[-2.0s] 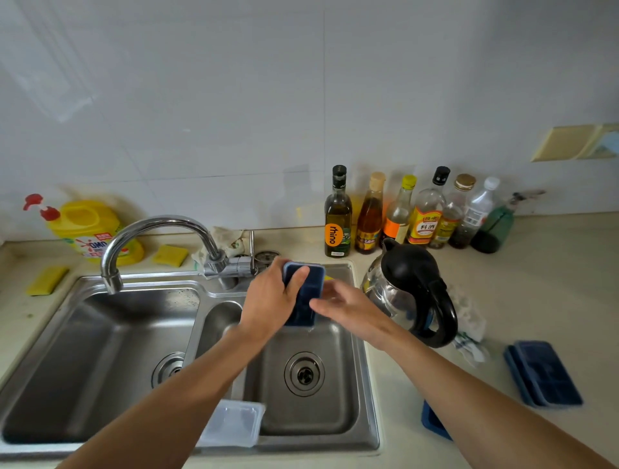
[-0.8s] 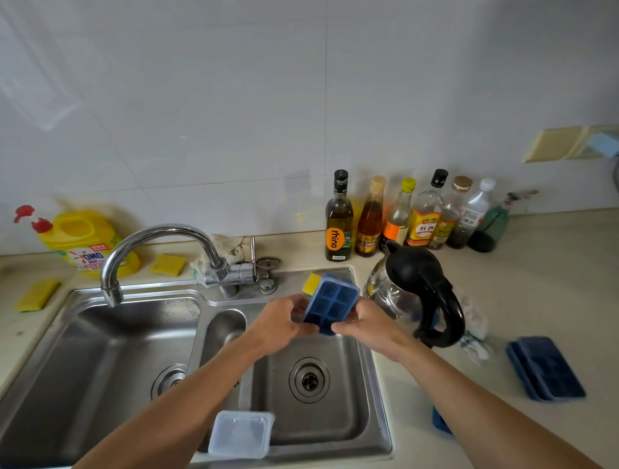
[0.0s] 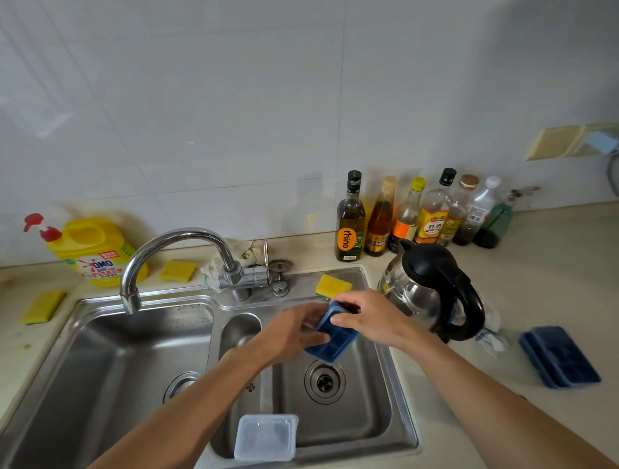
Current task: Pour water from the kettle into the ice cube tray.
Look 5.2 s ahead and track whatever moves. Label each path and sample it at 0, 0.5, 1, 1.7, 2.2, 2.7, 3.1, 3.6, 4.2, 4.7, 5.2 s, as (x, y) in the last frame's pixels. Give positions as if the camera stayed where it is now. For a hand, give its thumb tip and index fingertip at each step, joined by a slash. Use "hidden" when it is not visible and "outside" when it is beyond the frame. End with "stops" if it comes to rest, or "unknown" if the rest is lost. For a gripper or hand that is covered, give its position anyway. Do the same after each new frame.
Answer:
blue ice cube tray with clear lid: (334, 333) (327, 314) (341, 305) (523, 290) (599, 318) (576, 345) stops
blue ice cube tray: (479, 410) (479, 410) (479, 410) (479, 410) (479, 410) (479, 410) (479, 410) (479, 410) (484, 407) (491, 406) (484, 386)
left hand: (325, 337)/(332, 311) (317, 315)/(320, 296) (334, 305)/(336, 283) (530, 286)/(510, 256) (597, 301)/(588, 296) (566, 344)/(553, 323) (561, 357)/(547, 333) (492, 365)/(496, 362) (459, 397)/(447, 385) (459, 402)/(459, 394) (452, 375)/(452, 382)
right hand: (331, 316)/(330, 314) (334, 330)/(330, 310) (347, 318)/(343, 298) (525, 302)/(522, 274) (618, 328)/(609, 315) (601, 351)/(592, 347) (594, 352)/(584, 347) (554, 348)/(549, 350) (521, 403)/(533, 409) (533, 409)/(527, 399) (517, 378)/(513, 369)

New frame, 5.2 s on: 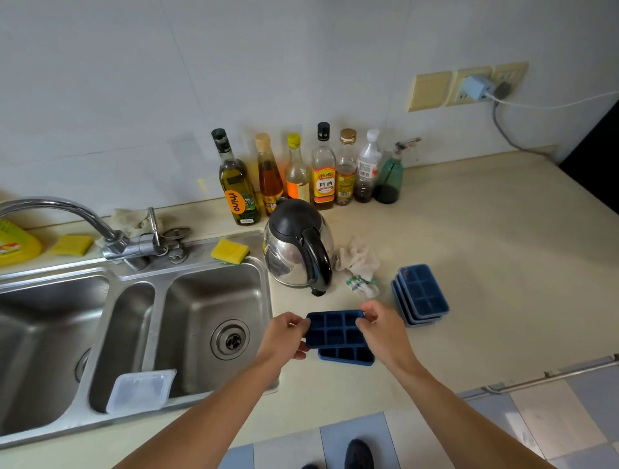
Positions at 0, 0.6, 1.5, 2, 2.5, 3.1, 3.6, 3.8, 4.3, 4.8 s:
blue ice cube tray: (336, 329) (215, 327) (220, 332) (216, 340) stops
steel kettle with black lid and handle: (298, 244) (298, 244) (298, 244) (298, 244) (295, 243) (282, 268) (250, 322) (251, 338) (238, 349) (237, 348)
left hand: (305, 321)/(306, 328) (190, 323)/(194, 326) (200, 331)/(206, 335) (218, 303)/(223, 304) (220, 294)/(230, 297) (225, 310)/(231, 312) (210, 328)/(221, 326) (202, 345)/(215, 344) (190, 361)/(210, 364) (188, 359)/(205, 362)
right hand: (360, 319)/(357, 311) (232, 320)/(230, 313) (238, 330)/(237, 322) (245, 259)/(248, 254) (314, 228)/(307, 256) (298, 261)/(291, 285) (266, 303)/(263, 344) (249, 317)/(250, 360) (219, 325)/(224, 366) (213, 320)/(220, 360)

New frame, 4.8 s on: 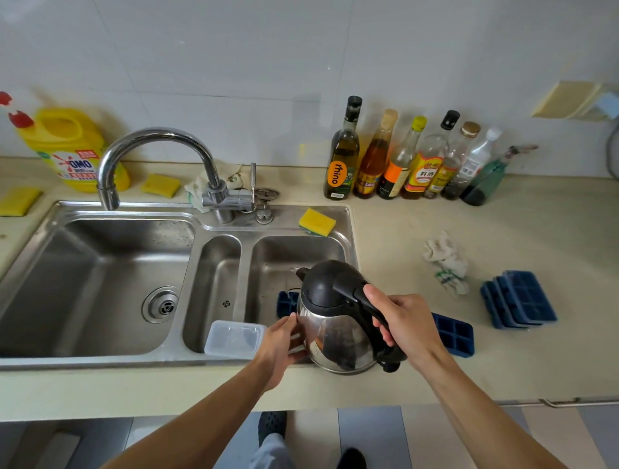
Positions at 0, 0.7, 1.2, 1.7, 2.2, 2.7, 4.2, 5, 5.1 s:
steel kettle with black lid and handle: (339, 316) (341, 316) (344, 318) (350, 318) (352, 315) (356, 314) (358, 316) (341, 316) (340, 316)
left hand: (293, 318)/(305, 323) (293, 319)/(307, 326) (298, 321)/(312, 328) (302, 322)/(316, 328) (305, 313)/(312, 319) (307, 311)/(317, 318) (309, 312)/(319, 320) (294, 318)/(306, 325) (294, 317)/(305, 324)
right hand: (365, 285)/(374, 325) (366, 288)/(375, 326) (370, 290)/(381, 326) (377, 289)/(388, 327) (381, 282)/(390, 320) (387, 281)/(395, 322) (390, 282)/(398, 324) (366, 281)/(378, 322) (366, 280)/(377, 323)

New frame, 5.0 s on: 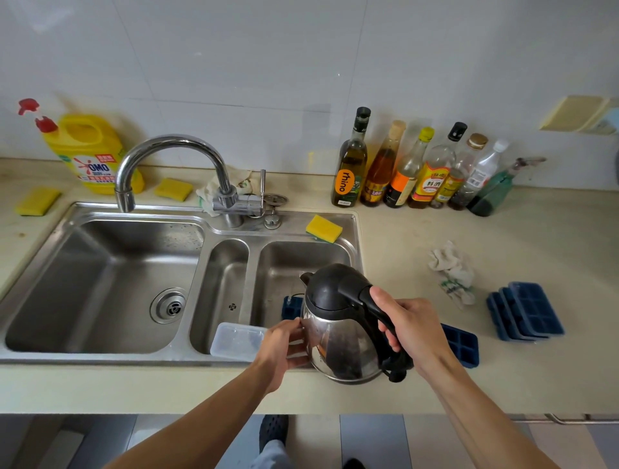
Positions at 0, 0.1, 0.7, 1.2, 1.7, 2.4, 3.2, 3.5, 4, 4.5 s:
steel kettle with black lid and handle: (345, 322) (345, 321) (370, 282) (400, 239) (407, 230) stops
clear plastic lid: (239, 341) (239, 341) (239, 341) (239, 341) (239, 341) (239, 341) (240, 338) (285, 289) (305, 302) (301, 308)
left hand: (299, 323)/(311, 330) (299, 322)/(309, 328) (317, 263)/(325, 261) (372, 231)/(378, 217) (384, 226)/(386, 213) (229, 318)/(226, 318) (217, 321)/(212, 331) (261, 284)/(266, 280) (288, 299)/(286, 297) (285, 302)/(284, 298)
right hand: (371, 288)/(381, 328) (371, 287)/(381, 329) (415, 262)/(406, 298) (442, 230)/(426, 254) (444, 224)/(433, 245) (289, 330)/(294, 337) (264, 336)/(268, 347) (306, 290)/(306, 292) (321, 305)/(322, 304) (318, 313)/(320, 310)

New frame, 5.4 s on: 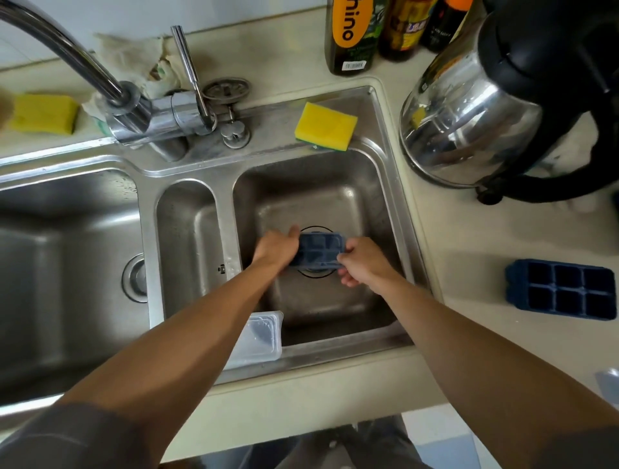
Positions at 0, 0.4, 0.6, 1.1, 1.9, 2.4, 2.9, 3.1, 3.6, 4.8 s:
blue ice cube tray: (317, 250) (341, 253) (369, 258) (407, 250) (367, 193) (392, 230) (323, 164) (322, 160) (320, 159) outside
clear plastic lid: (317, 249) (340, 250) (368, 255) (405, 247) (366, 190) (391, 227) (322, 161) (322, 157) (320, 156) outside
left hand: (295, 224)/(288, 242) (316, 202)/(312, 239) (335, 205)/(327, 234) (369, 167)/(358, 211) (328, 129)/(342, 185) (380, 144)/(372, 201) (307, 69)/(311, 100) (302, 58)/(309, 100) (298, 87)/(309, 133) outside
right hand: (340, 256)/(336, 256) (371, 250)/(374, 263) (388, 211)/(404, 251) (419, 176)/(451, 249) (417, 111)/(402, 193) (413, 101)/(383, 190) (340, 204)/(333, 193) (335, 209)/(326, 192) (328, 200)/(323, 186) outside

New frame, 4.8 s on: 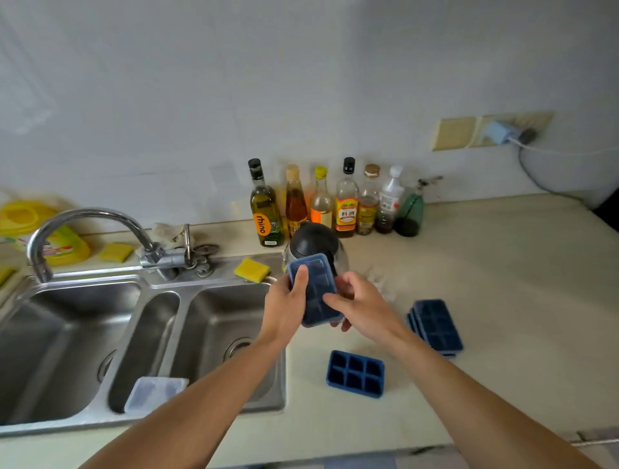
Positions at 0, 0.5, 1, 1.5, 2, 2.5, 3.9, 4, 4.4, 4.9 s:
blue ice cube tray: (315, 289) (442, 317) (445, 317) (442, 320) (442, 317) (442, 317) (442, 317) (442, 317) hidden hidden
blue ice cube tray: (355, 373) (355, 373) (355, 373) (355, 373) (355, 373) (356, 373) (288, 342) (253, 341) (233, 344) (237, 348)
clear plastic lid: (315, 288) (442, 316) (445, 316) (442, 319) (442, 315) (442, 315) (442, 315) (442, 315) hidden hidden
left hand: (303, 266)/(312, 278) (423, 315)/(431, 316) (431, 322)/(431, 310) (429, 324)/(420, 306) (374, 329)/(369, 330) (330, 361)/(331, 360) (267, 336)/(270, 343) (234, 335)/(239, 339) (218, 339)/(221, 342) (220, 348)/(222, 353)
right hand: (322, 293)/(328, 287) (460, 322)/(456, 321) (463, 320)/(458, 320) (461, 321)/(455, 321) (422, 319)/(427, 328) (378, 369)/(384, 370) (306, 327)/(308, 329) (269, 328)/(269, 327) (250, 342)/(245, 339) (251, 347)/(246, 338)

